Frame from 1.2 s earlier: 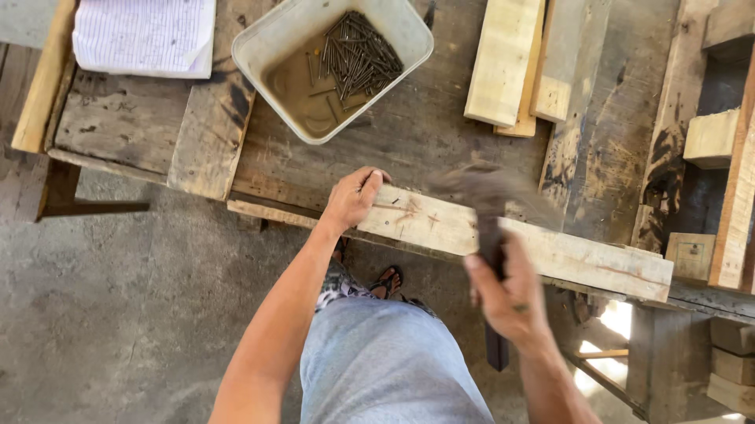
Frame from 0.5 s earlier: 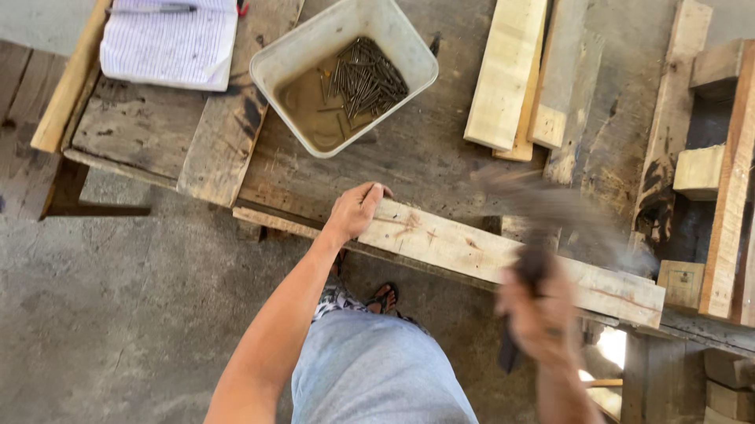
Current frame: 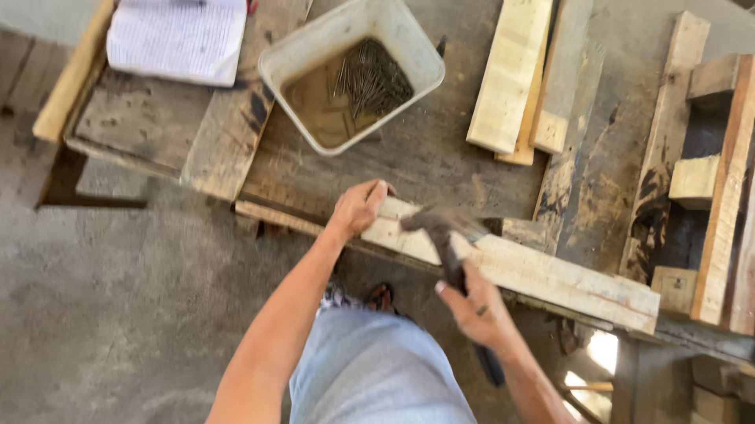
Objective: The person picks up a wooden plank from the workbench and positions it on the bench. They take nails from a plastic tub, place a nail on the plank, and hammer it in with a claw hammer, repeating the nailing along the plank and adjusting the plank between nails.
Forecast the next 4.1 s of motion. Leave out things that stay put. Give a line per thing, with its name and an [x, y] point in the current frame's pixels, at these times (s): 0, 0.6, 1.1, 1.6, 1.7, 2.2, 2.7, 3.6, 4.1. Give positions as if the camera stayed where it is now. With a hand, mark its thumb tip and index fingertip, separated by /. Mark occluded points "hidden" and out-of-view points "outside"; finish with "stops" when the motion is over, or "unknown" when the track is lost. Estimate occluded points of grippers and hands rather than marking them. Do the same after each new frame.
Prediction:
claw hammer: [455, 277] [447, 277] [431, 270] [497, 300] [496, 309] [537, 340] [530, 336] [624, 321] [621, 320]
long pale plank with reddish streak: [507, 264] [507, 265] [506, 262] [501, 266] [486, 267] [466, 268] [473, 264] [468, 262] [476, 264]
small bunch of nails: hidden hidden hidden hidden hidden [339, 202] [423, 213] [535, 260] [597, 286]
left hand: [383, 180]/[389, 188] [383, 178]/[390, 190] [382, 177]/[392, 192] [375, 188]/[383, 197] [374, 198]/[378, 200] [360, 203]/[361, 198] [434, 218]/[421, 211] [425, 204]/[402, 214] [599, 292]/[603, 283]
right hand: [436, 286]/[453, 280] [430, 292]/[438, 289] [416, 274]/[430, 277] [473, 300]/[481, 307] [474, 308]/[482, 316] [520, 324]/[531, 333] [512, 330]/[519, 330] [602, 312]/[610, 317] [602, 313]/[608, 317]

